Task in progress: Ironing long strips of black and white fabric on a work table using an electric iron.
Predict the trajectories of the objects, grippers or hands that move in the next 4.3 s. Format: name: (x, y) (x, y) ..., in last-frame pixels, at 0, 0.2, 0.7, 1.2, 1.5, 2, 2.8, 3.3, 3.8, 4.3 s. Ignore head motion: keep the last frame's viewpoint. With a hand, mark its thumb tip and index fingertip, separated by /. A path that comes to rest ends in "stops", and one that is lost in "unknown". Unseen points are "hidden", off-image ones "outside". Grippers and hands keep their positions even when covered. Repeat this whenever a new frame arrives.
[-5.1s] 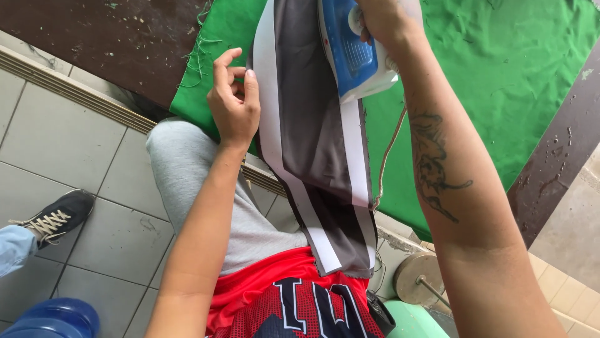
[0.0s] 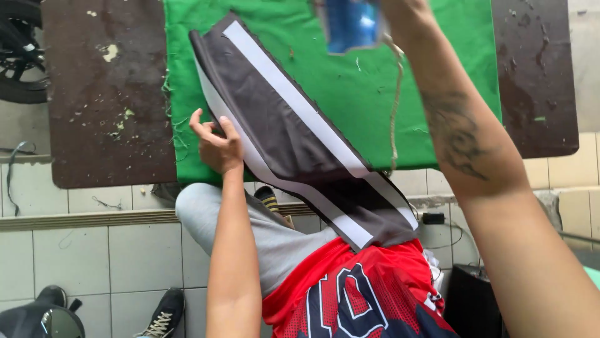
blue and white electric iron: (352, 21) (424, 17) (441, 58) stops
long black fabric strip with white bands: (291, 141) (291, 141) (291, 141) (288, 140) (282, 143) (291, 144) (304, 155) (310, 146) (318, 162) (350, 169)
left hand: (224, 119)/(201, 108) (226, 119)/(202, 110) (239, 138)/(212, 128) (305, 200)/(302, 196) (292, 195)/(294, 188) (285, 198)/(283, 192) (346, 187)/(363, 168) (359, 158)/(366, 155) (350, 162)/(363, 153) (305, 140)/(320, 126)
right hand: (388, 8)/outside (429, 51)/(442, 29) (432, 98)/(446, 81) (415, 196)/(413, 190) (390, 212)/(396, 200) (416, 249)/(406, 214) (456, 275)/(441, 247) (471, 281)/(461, 255) (487, 257)/(487, 243) (545, 238)/(548, 221)

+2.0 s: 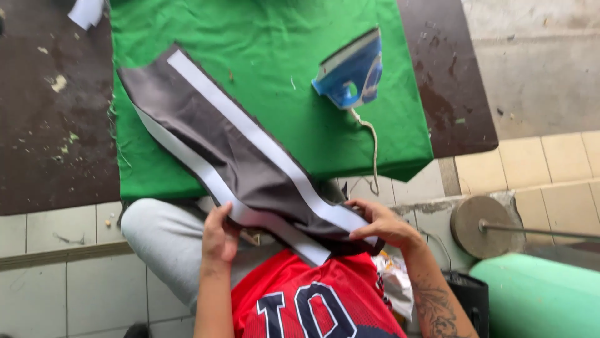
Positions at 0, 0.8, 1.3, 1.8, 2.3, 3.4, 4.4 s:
long black fabric strip with white bands: (244, 160) (256, 167) (260, 159) (269, 173) (300, 177) (339, 182) (210, 156)
left hand: (230, 206)/(229, 201) (280, 187)/(294, 169) (288, 159)/(294, 156) (279, 163)/(287, 153) (233, 144)/(243, 130) (136, 167)/(136, 165) (24, 60)/outside
right hand: (349, 239)/(341, 209) (383, 258)/(371, 235) (399, 263)/(390, 241) (411, 239)/(411, 227) (463, 218)/(466, 204) (509, 201)/(521, 201) (395, 185)/(394, 177)

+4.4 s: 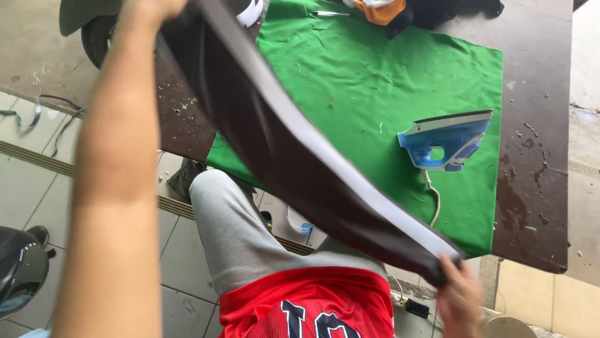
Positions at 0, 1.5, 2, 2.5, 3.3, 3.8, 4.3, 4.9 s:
blue and white electric iron: (445, 139) (445, 139) (445, 139) (431, 169) (384, 217) (375, 205) (371, 200) (368, 197)
long black fabric strip with white bands: (286, 155) (301, 158) (291, 152) stops
left hand: (202, 31)/(185, 18) (291, 206)/(268, 188) (346, 182)/(342, 156) (347, 181)/(342, 157) (340, 168)/(335, 145) (327, 152)/(323, 135) (325, 151)/(322, 135) (324, 151)/(318, 134)
right hand: (443, 255)/(443, 248) (373, 206)/(374, 216) (435, 166)/(466, 161) (433, 183)/(449, 186) (387, 217)/(399, 221) (377, 206)/(388, 209) (371, 199)/(383, 203) (367, 196)/(380, 199)

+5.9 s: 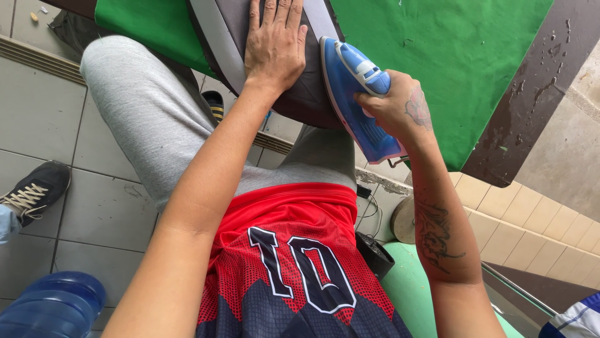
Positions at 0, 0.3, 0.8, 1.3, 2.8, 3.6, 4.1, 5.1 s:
blue and white electric iron: (359, 99) (353, 88) (345, 71) (338, 60) (516, 85) (512, 95) (513, 89) (513, 89)
long black fabric strip with white bands: (261, 23) (261, 23) (261, 23) (261, 23) (261, 23) outside (282, 108) (322, 50)
left hand: (306, 25)/outside (305, 24)/outside (298, 20)/outside (289, 20)/outside (249, 89)/(208, 74) (225, 72)/(203, 48) (246, 268)/(269, 251) unknown
right hand: (356, 95)/(372, 101) (352, 86)/(369, 90) (342, 72)/(359, 73) (339, 62)/(356, 64) (467, 111)/(522, 95) (456, 116)/(492, 108) (346, 224)/(372, 185) (350, 131)/(349, 131)

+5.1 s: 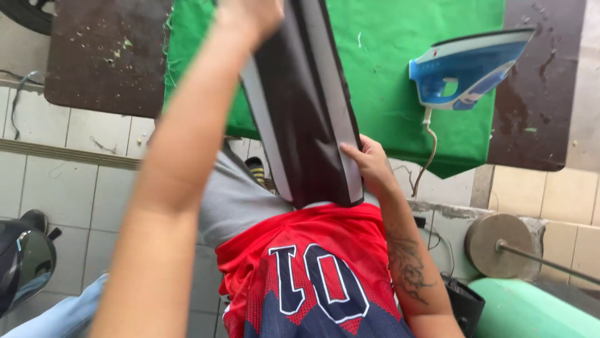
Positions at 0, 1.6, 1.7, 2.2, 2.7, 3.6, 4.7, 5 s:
blue and white electric iron: (467, 69) (467, 69) (467, 69) (426, 115) (381, 158) (372, 138) (366, 130) (365, 127)
long black fabric strip with white bands: (302, 94) (296, 75) stops
right hand: (337, 145)/(339, 146) (408, 150)/(423, 142) (422, 129)/(450, 122) (425, 133)/(439, 140) (387, 164)/(395, 169) (376, 142)/(382, 144) (370, 135)/(381, 140) (369, 131)/(378, 136)

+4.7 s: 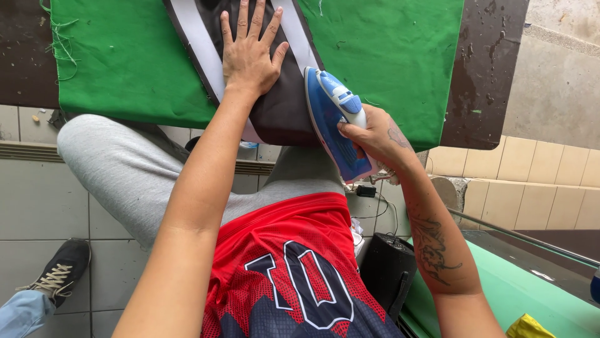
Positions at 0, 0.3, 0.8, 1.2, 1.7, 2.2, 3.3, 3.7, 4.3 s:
blue and white electric iron: (338, 122) (337, 119) (330, 110) (325, 98) (315, 78) (311, 62) (451, 78) stops
long black fabric strip with white bands: (251, 47) (251, 47) (251, 47) (251, 47) (251, 47) (251, 47) (261, 70) (262, 110) (273, 136)
left hand: (288, 42)/(280, 6) (287, 42)/(280, 6) (284, 41)/(279, 7) (279, 38)/(272, 6) (275, 35)/(264, 10) (269, 28)/(258, 12) (264, 142)/(259, 132) (282, 197)/(287, 182) (277, 242)/(281, 215)
right hand: (342, 126)/(353, 131) (340, 122)/(350, 127) (334, 112)/(344, 118) (329, 99)/(339, 104) (322, 81)/(333, 88) (317, 63)/(326, 71) (409, 88)/(430, 88) (341, 161)/(331, 157) (327, 178)/(324, 153)

